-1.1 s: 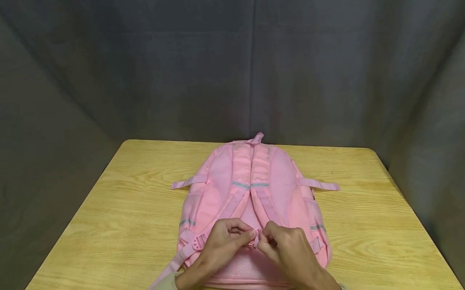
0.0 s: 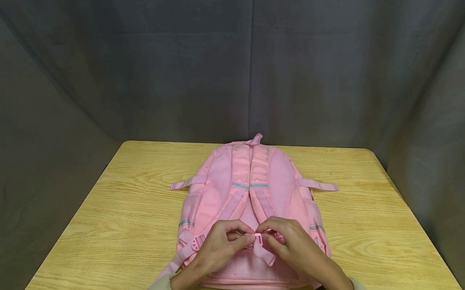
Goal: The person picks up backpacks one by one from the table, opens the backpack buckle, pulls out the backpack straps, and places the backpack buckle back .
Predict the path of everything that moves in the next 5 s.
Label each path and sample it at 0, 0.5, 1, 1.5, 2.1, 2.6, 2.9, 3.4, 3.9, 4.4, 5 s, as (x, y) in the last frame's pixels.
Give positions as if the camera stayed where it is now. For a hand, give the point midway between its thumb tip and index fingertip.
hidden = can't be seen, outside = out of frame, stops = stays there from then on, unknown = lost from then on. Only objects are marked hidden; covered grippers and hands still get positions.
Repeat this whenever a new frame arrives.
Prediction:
pink plastic buckle: (254, 240) (254, 241) (253, 241) (251, 240) (252, 242) (253, 245) (253, 245) (251, 238) (245, 229) (237, 218) (232, 218)
pink backpack chest strap: (264, 252) (263, 253) (266, 249) (265, 241) (262, 242) (265, 241) (265, 241) (263, 239) (259, 239) (254, 236) (254, 237)
left hand: (255, 231) (255, 232) (255, 232) (253, 232) (254, 233) (254, 234) (254, 235) (253, 231) (247, 224) (239, 216) (235, 215)

